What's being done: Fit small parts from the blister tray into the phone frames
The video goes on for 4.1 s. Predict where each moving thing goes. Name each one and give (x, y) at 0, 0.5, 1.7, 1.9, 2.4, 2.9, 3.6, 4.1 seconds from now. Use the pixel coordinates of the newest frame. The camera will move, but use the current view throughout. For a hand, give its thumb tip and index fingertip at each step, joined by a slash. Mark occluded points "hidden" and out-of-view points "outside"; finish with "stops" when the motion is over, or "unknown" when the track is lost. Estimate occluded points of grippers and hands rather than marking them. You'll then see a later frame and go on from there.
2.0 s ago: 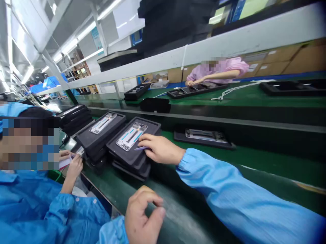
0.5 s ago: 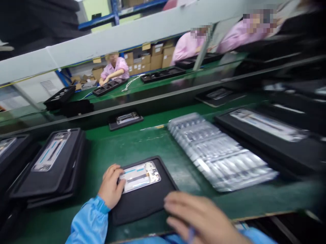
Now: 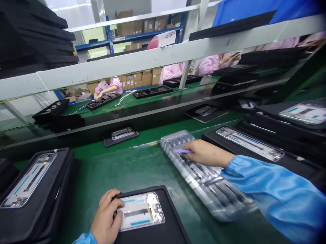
black foam tray with phone frame: (145, 218) (146, 223) (140, 232) stops
blue plastic pry tool: (183, 151) (176, 149) (160, 214) (160, 221) outside (144, 214) (142, 212) (143, 210)
thin black cable part: hidden hidden (140, 224) (140, 223) (139, 229) (138, 204) stops
left hand: (118, 211)/(124, 207) (118, 213)/(125, 211) (139, 230)/(137, 223) (136, 230)/(136, 227) (141, 234)/(146, 232) (133, 220)/(135, 204) (133, 216)/(135, 205) (134, 220)/(135, 206)
right hand: (185, 152)/(185, 156) (181, 151)/(179, 152) (140, 216)/(145, 213) (145, 219)/(147, 216) (147, 235)/(136, 236) (147, 202)/(142, 204) (143, 205)/(142, 204) (141, 203)/(143, 202)

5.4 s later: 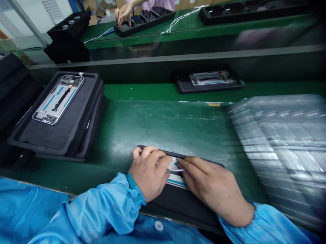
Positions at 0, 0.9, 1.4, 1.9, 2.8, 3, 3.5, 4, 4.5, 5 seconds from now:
blue plastic pry tool: (177, 170) (179, 168) (178, 172) (184, 169) (181, 175) (183, 173) (181, 172) (252, 161) (222, 167) (220, 168)
right hand: (184, 167)/(179, 161) (183, 163)/(179, 161) (185, 167)/(178, 162) (186, 166)/(180, 161) (189, 168)/(178, 161) (191, 169)/(182, 162) (189, 170)/(180, 161) (231, 160)/(212, 155) (198, 162)/(198, 161) (196, 162)/(194, 162)

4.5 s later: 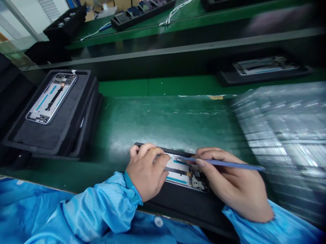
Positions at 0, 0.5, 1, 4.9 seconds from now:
black foam tray with phone frame: (52, 107) (52, 107) (52, 107) (179, 176)
blue plastic pry tool: (222, 163) (220, 164) (218, 165) (223, 197)
left hand: (166, 169)/(169, 158) (165, 169)/(170, 159) (165, 169)/(169, 158) (114, 152)/(116, 146)
right hand: (196, 158)/(196, 157) (195, 158)/(192, 158) (194, 158)/(192, 159) (185, 186)/(179, 183)

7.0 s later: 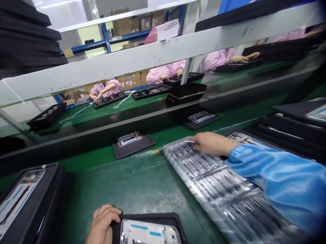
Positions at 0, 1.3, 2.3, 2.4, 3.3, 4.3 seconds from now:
black foam tray with phone frame: (149, 234) outside outside outside outside outside
blue plastic pry tool: (191, 142) (265, 205) (289, 202) (293, 203) (287, 184) outside
clear plastic blister tray: (219, 186) (212, 186) (213, 184) (213, 185) (201, 175) (163, 191)
left hand: (107, 227)/(119, 223) (107, 225)/(117, 221) (107, 223)/(115, 217) (108, 224)/(116, 217) (98, 228)/(108, 219) (83, 232)/(95, 226)
right hand: (197, 144)/(191, 145) (265, 208)/(269, 212) (284, 202)/(290, 212) (291, 203)/(293, 211) (264, 184)/(251, 171) (207, 233)/(188, 211)

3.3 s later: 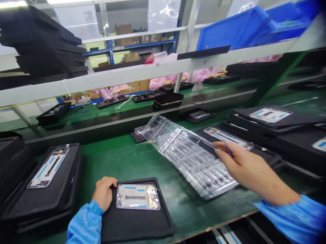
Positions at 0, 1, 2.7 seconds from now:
black foam tray with phone frame: (138, 207) (128, 210) (124, 216)
blue plastic pry tool: (228, 148) (188, 196) (194, 165)
clear plastic blister tray: (183, 149) (161, 161) (162, 154)
left hand: (109, 193)/(117, 187) (97, 197)/(107, 192) (95, 220)/(101, 220)
right hand: (216, 149)/(213, 146) (185, 183)/(174, 172) (181, 164)/(177, 152)

